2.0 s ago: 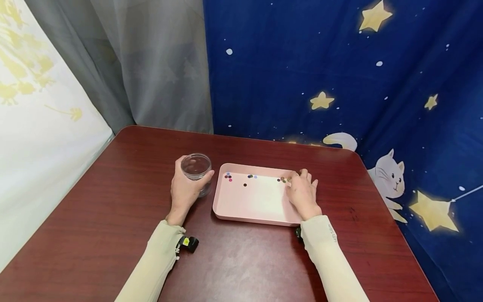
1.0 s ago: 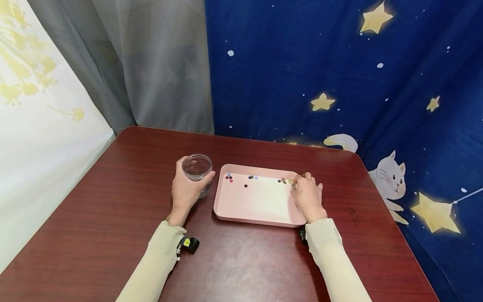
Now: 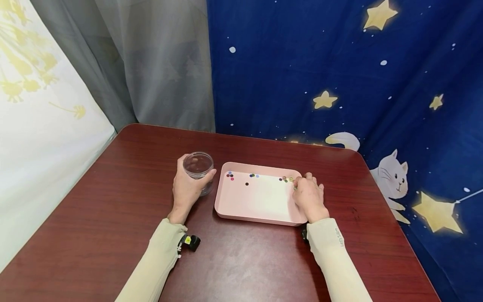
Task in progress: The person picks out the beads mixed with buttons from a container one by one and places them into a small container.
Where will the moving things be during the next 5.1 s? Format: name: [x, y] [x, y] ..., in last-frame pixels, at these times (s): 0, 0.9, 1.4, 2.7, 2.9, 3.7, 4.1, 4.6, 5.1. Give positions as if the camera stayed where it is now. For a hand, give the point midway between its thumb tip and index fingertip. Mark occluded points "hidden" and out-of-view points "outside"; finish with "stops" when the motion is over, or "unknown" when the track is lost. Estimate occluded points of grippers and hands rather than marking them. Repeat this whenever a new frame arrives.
small pale green bead: [295, 185] [294, 185] [289, 179] [264, 173] [257, 172] [246, 168] [241, 168] [234, 167] [228, 167]
right hand: [293, 190] [288, 187] [283, 181] [260, 176] [254, 174] [241, 171] [236, 170] [229, 169] [222, 169]

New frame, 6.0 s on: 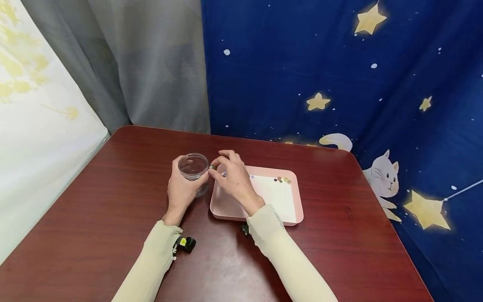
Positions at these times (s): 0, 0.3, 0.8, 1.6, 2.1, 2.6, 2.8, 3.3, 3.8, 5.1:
right hand: [207, 169] [203, 169] [199, 166] [196, 167] [198, 166] [207, 165] [210, 165] [221, 167] [230, 169] [260, 176]

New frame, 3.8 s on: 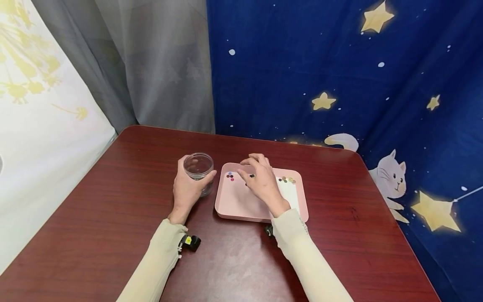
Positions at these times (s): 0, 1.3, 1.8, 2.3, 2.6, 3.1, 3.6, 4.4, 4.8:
right hand: [235, 168] [264, 175] [271, 179] [277, 180] [279, 180] [285, 180] [286, 181] [291, 187] [291, 188]

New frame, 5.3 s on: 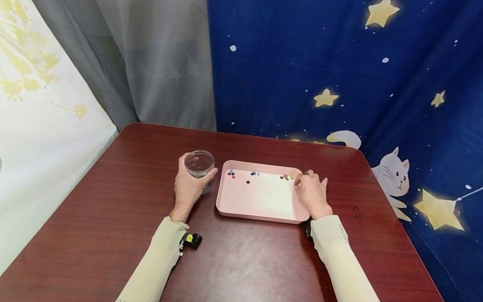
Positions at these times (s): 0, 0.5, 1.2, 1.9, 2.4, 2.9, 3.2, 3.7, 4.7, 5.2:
small peach bead: [296, 183] [294, 180] [286, 172] [282, 171] [276, 170] [273, 170] [269, 170] [262, 169] [251, 167] [247, 167]
right hand: [292, 187] [291, 183] [283, 174] [277, 173] [271, 173] [268, 172] [265, 172] [257, 172] [246, 170] [243, 169]

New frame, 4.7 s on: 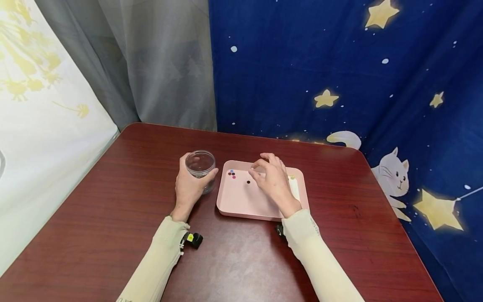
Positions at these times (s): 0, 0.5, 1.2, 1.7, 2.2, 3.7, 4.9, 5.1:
small peach bead: [251, 167] [248, 167] [239, 165] [234, 165] [227, 165] [204, 160] hidden hidden
right hand: [246, 170] [243, 169] [234, 167] [229, 167] [221, 167] [198, 162] [191, 165] [191, 166]

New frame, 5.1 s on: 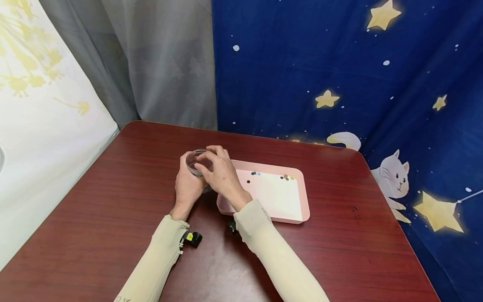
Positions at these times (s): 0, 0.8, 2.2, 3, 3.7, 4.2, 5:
right hand: [191, 164] [204, 161] [243, 170] [262, 174] [271, 176] [279, 178] [281, 179]

